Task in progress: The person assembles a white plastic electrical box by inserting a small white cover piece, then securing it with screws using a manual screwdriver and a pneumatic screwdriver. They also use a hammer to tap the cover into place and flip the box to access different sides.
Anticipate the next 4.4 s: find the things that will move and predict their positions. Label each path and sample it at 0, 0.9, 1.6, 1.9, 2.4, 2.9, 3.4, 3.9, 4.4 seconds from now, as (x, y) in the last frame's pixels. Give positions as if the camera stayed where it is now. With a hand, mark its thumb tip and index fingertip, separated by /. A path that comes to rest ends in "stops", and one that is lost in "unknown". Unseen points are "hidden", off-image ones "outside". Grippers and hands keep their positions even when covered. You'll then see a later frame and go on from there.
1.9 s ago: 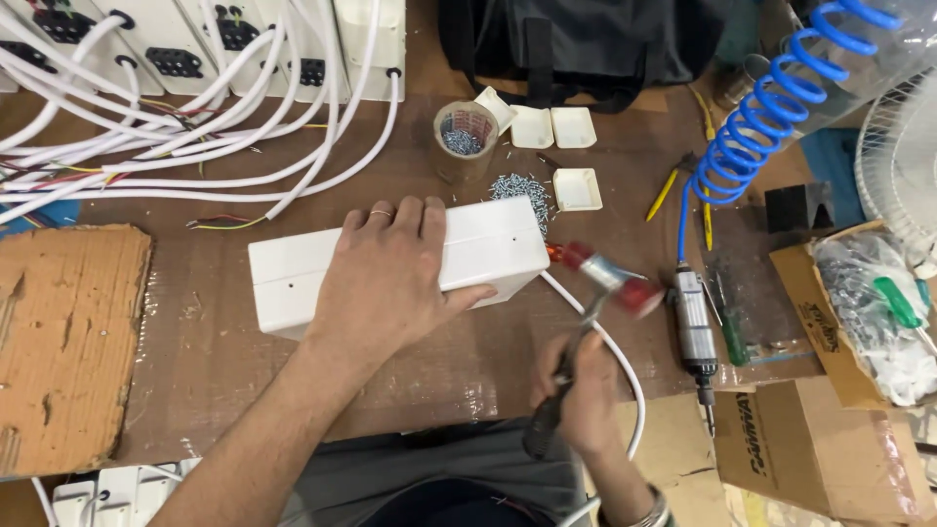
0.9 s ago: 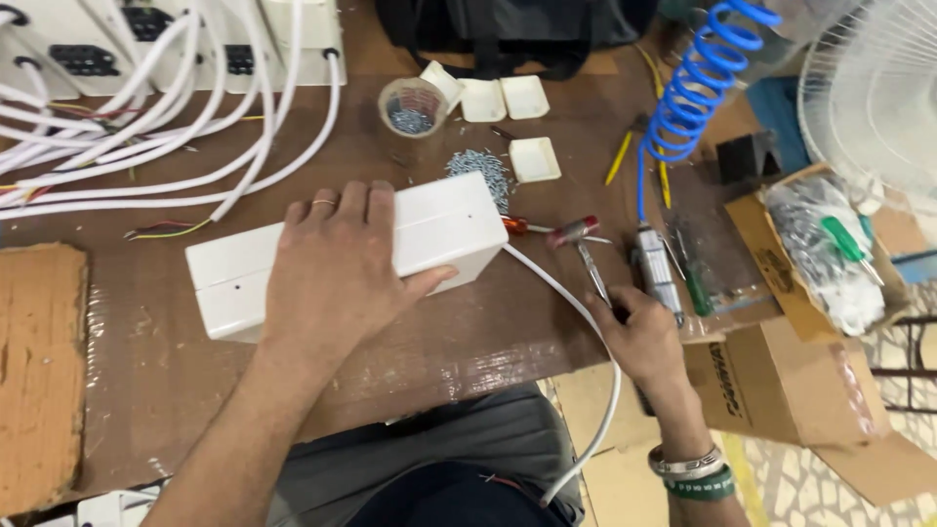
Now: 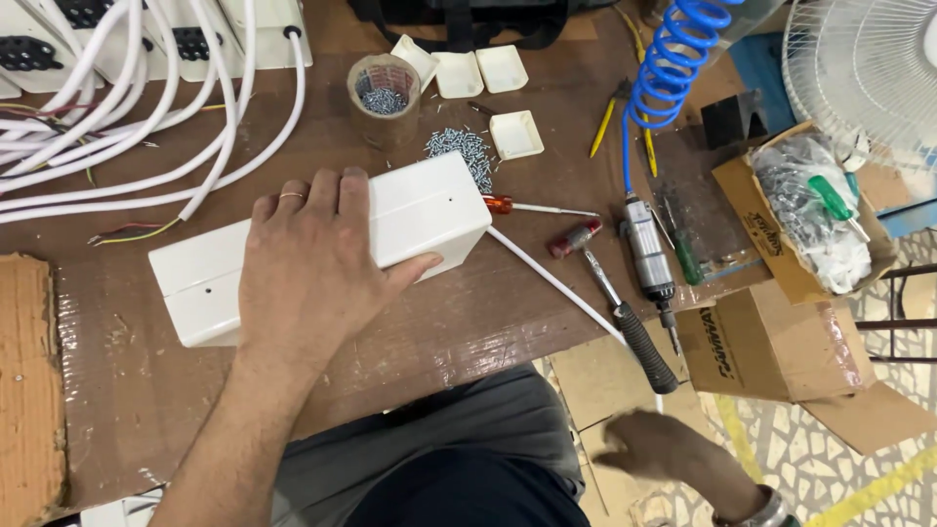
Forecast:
white plastic electrical box: (322, 249) (321, 248) (335, 257) stops
left hand: (440, 250)/(342, 185) (434, 252)/(341, 186) (437, 280)/(360, 194) stops
right hand: (590, 456)/(620, 456) (501, 174)/(504, 171) (470, 230)/(458, 222) (475, 226)/(460, 216) (472, 231)/(456, 221) (474, 226)/(462, 216) (466, 228)/(465, 215) (472, 232)/(456, 217) (467, 234)/(467, 221)

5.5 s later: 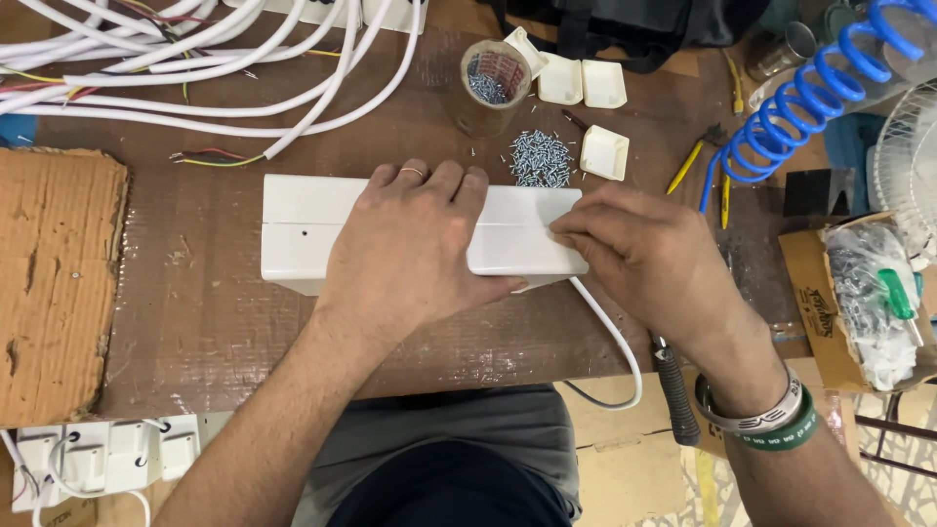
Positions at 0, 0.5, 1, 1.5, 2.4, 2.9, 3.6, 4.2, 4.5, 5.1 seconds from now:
left hand: (507, 280)/(460, 178) (508, 275)/(461, 177) (510, 276)/(461, 177) (509, 275)/(460, 181) (512, 272)/(460, 174) (511, 276)/(458, 185) (555, 279)/(509, 192) stops

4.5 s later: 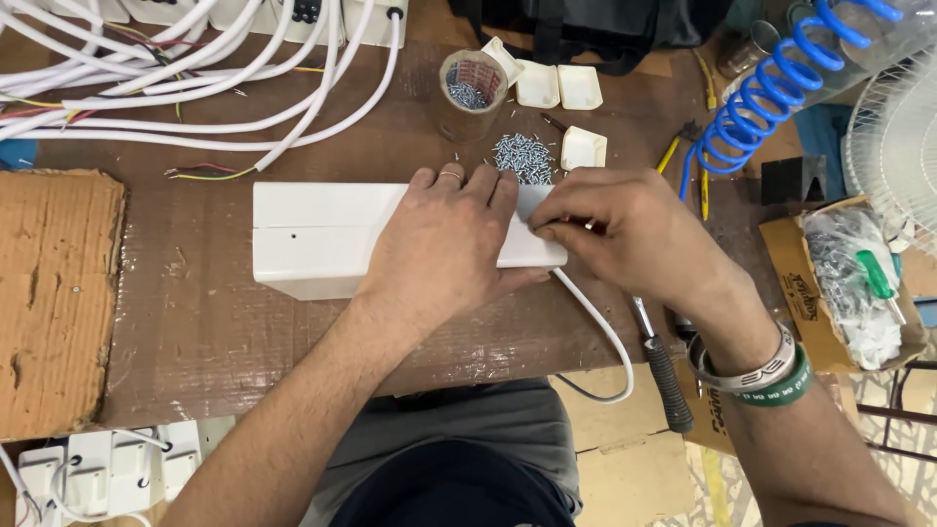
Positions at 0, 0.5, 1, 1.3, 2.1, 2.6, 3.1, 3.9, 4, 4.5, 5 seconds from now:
silver pneumatic screwdriver: (682, 319) (682, 319) (682, 319) (682, 319) (698, 284) (837, 184) (765, 119) (725, 103) (721, 105) (725, 120) (716, 156)
right hand: (556, 238)/(539, 223) (556, 232)/(547, 226) (625, 249)/(630, 223) (647, 262)/(651, 244) (682, 286)/(699, 286) (869, 162)/(812, 133) (687, 98)/(693, 74) (636, 146)/(635, 103) (632, 148)/(643, 101) (612, 150)/(640, 106) (573, 175)/(606, 135)

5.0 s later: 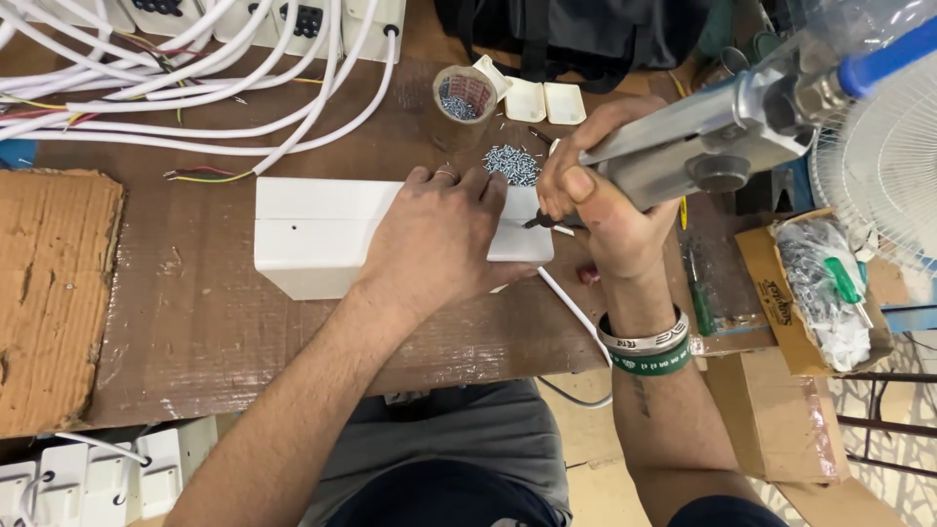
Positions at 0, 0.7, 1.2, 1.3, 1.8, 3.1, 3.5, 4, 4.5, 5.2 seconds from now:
white plastic electrical box: (403, 234) (405, 232) (406, 228) (404, 228) (405, 227) (434, 222) (424, 227) (412, 236) (421, 230) (439, 227)
red-tipped hammer with black grip: (589, 274) (589, 274) (589, 274) (589, 274) (589, 274) (633, 331) (592, 357) (450, 344) (540, 329) (616, 320)
silver pneumatic screwdriver: (688, 151) (671, 148) (670, 127) (668, 121) (663, 107) (663, 299) (663, 299) (663, 299) (663, 299) (674, 276)
small silver screw: (524, 225) (527, 225) (530, 226) (528, 225) (544, 198) stops
left hand: (536, 262)/(482, 185) (533, 257)/(482, 187) (532, 259)/(480, 185) (533, 258)/(480, 183) (535, 254)/(480, 179) (263, 205)/(308, 177) (241, 239)/(300, 206) (242, 243)/(300, 212) (263, 249)/(305, 209) (285, 254)/(309, 214)
right hand: (566, 174)/(595, 140) (568, 178)/(595, 150) (577, 167)/(595, 135) (578, 165)/(600, 142) (579, 131)/(589, 95) (617, 330)/(636, 308) (572, 365)/(539, 369) (412, 378)/(406, 383) (534, 332)/(515, 355) (657, 287)/(681, 264)

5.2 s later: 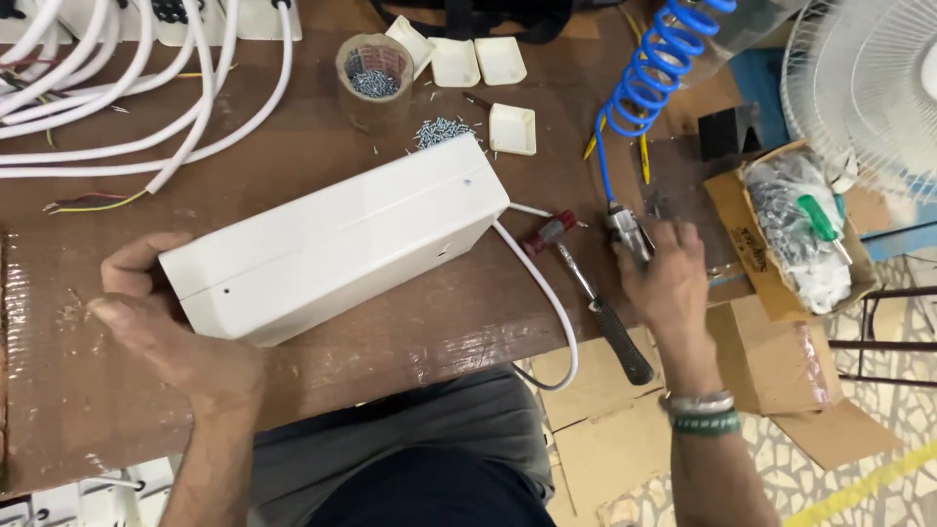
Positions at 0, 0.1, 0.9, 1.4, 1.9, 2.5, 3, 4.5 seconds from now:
white plastic electrical box: (337, 242) (335, 239) (361, 241) (351, 241) (336, 245) (316, 233) (319, 234) (318, 266)
silver pneumatic screwdriver: (634, 244) (629, 247) (643, 267) (643, 267) (643, 267) (643, 267) (643, 267) (635, 265)
left hand: (114, 318)/(182, 247) (118, 315)/(187, 248) (124, 292)/(203, 235) (116, 290)/(189, 233) (161, 315)/(186, 251) (154, 320)/(143, 279) (155, 329)/(142, 279) (91, 315)/(167, 254)
right hand: (618, 258)/(642, 230) (617, 259)/(652, 236) (510, 164)/(513, 158) (549, 185)/(549, 190) (683, 368)/(687, 358) (677, 360)/(684, 353) (681, 362)/(682, 354) (635, 240)/(629, 248)

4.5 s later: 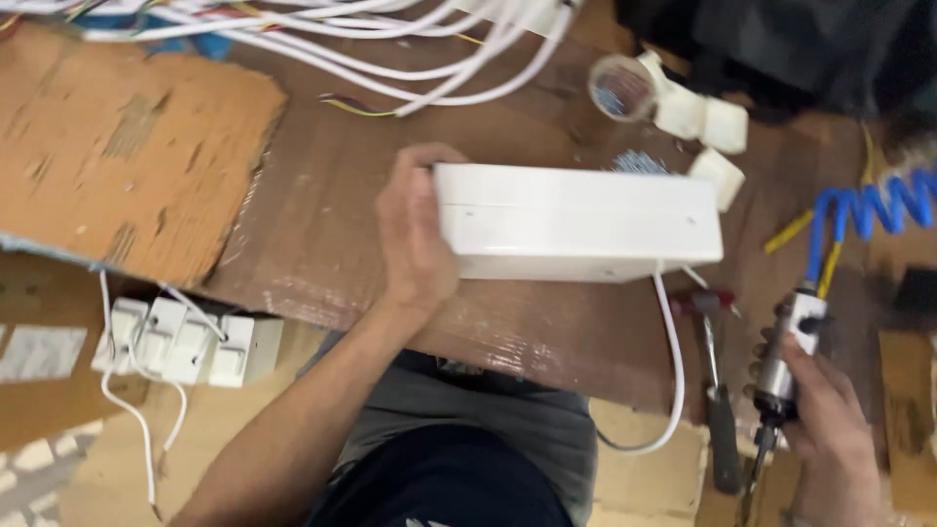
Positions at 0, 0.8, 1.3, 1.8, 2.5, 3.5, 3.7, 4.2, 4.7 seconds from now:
white plastic electrical box: (577, 221) (505, 217) (499, 213) (502, 215) (505, 214) (544, 218) (549, 219) (550, 222) (528, 214)
silver pneumatic screwdriver: (785, 366) (517, 72) (502, 97) (493, 90) (502, 60) (857, 310) (807, 355) (784, 359) (784, 359)
red-handled manual screwdriver: (693, 275) (693, 275) (693, 275) (693, 275) (693, 275) (693, 275) (693, 275) (679, 266) (906, 216)
small silver screw: hidden (416, 216) (399, 214) (393, 215) (394, 214) hidden hidden hidden hidden
left hand: (421, 181)/(460, 162) (401, 187)/(432, 176) (401, 184)/(434, 175) (404, 183)/(435, 176) (402, 182)/(431, 172) (462, 221)/(453, 211) (465, 216)/(454, 213) (459, 214)/(448, 214) (444, 230)/(435, 209)
right hand: (794, 342)/(779, 348) (524, 36)/outside (476, 98)/(477, 45) (451, 116)/(459, 60) (439, 111)/(438, 52) (819, 295)/(860, 285) (772, 361)/(835, 346) (670, 273)/(668, 250) outside

